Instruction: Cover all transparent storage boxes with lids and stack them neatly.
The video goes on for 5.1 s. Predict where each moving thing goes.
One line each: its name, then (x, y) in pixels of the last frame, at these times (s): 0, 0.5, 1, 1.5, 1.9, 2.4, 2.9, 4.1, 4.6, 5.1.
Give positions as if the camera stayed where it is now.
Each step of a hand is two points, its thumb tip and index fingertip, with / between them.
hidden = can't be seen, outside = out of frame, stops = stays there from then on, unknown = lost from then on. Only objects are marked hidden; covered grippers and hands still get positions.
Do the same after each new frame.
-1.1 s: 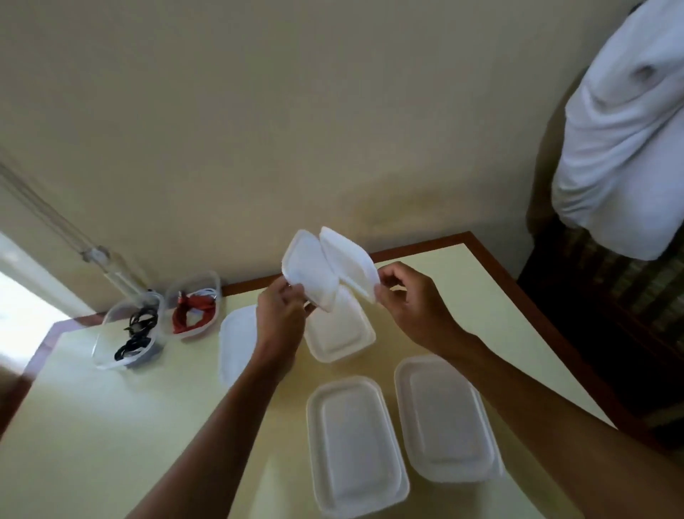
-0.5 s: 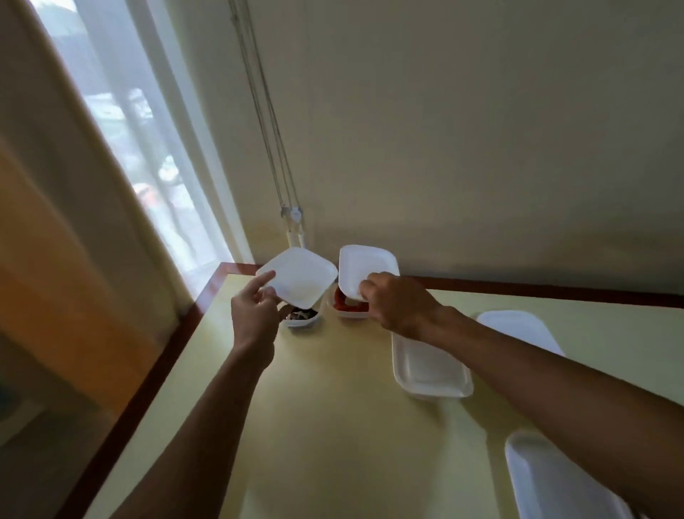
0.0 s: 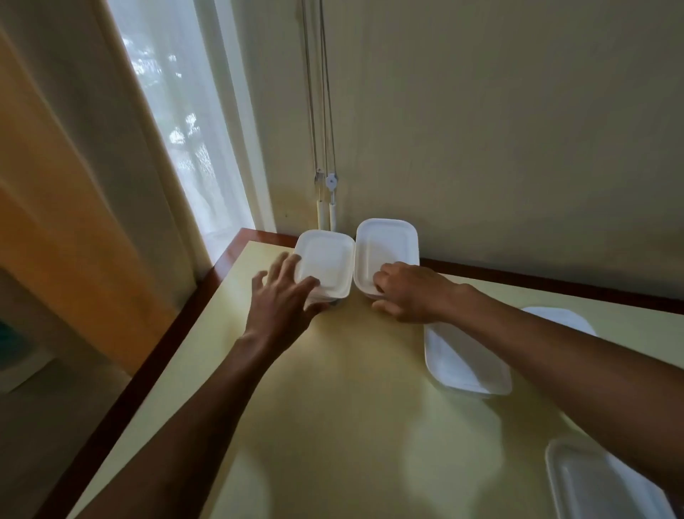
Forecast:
white plastic lid: (324, 263) (309, 285) (274, 422) (271, 423) (270, 424) outside outside outside outside outside
white plastic lid: (387, 255) (376, 285) (374, 426) (371, 417) (373, 418) outside outside hidden hidden hidden
clear box of black cables: (324, 287) (309, 306) (276, 443) (272, 441) (271, 443) outside outside outside outside outside
clear box of red cables: (385, 278) (375, 306) (375, 437) (373, 432) (376, 434) outside outside outside stops
left hand: (322, 305)/(311, 289) (297, 338)/(302, 329) (299, 460)/(285, 444) (300, 412)/(276, 355) (302, 421)/(277, 357) outside/(350, 464) outside/(280, 494) (402, 463)/outside (426, 423)/(400, 408) outside
right hand: (377, 302)/(387, 293) (384, 327)/(379, 325) (358, 445)/(378, 420) (326, 418)/(337, 362) (327, 424)/(336, 366) outside/(420, 465) (499, 491)/(464, 448) (538, 466)/outside (577, 440)/(563, 446) outside

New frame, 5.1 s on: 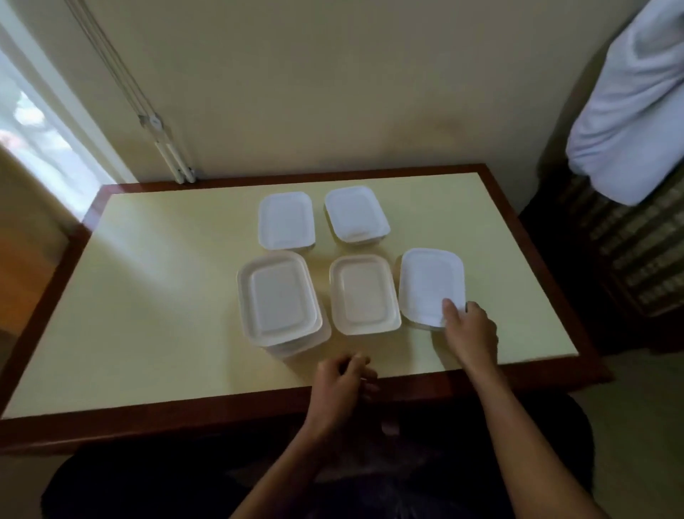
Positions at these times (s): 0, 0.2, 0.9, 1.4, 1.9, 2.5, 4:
white plastic lid: (279, 297) (279, 297) (279, 297) (279, 297) (279, 297) (279, 297) (222, 205)
clear box of black cables: (283, 312) (283, 312) (283, 312) (283, 312) (283, 312) (283, 312) (227, 225)
clear box of red cables: (299, 342) (299, 342) (299, 342) (299, 342) (299, 342) (299, 342) (234, 253)
clear box with white lid: (432, 288) (435, 282) (365, 283) (365, 283) (365, 283) (361, 283) (333, 193)
clear box with white lid: (363, 294) (363, 294) (363, 294) (363, 294) (363, 294) (371, 329) (341, 237)
clear box with white lid: (356, 214) (356, 214) (356, 214) (354, 213) (303, 193) (289, 200) (289, 200)
left hand: (363, 355)/(372, 365) (354, 337)/(366, 349) (345, 320)/(356, 330) (253, 225)/(254, 232) (259, 236)/(259, 229) (258, 307)/(229, 275) (233, 216)/(217, 196)
right hand: (447, 301)/(456, 319) (463, 302)/(457, 325) (412, 246)/(426, 282) (372, 218)/(384, 222) (336, 201)/(336, 209) (367, 279)/(371, 249) (327, 199)/(335, 177)

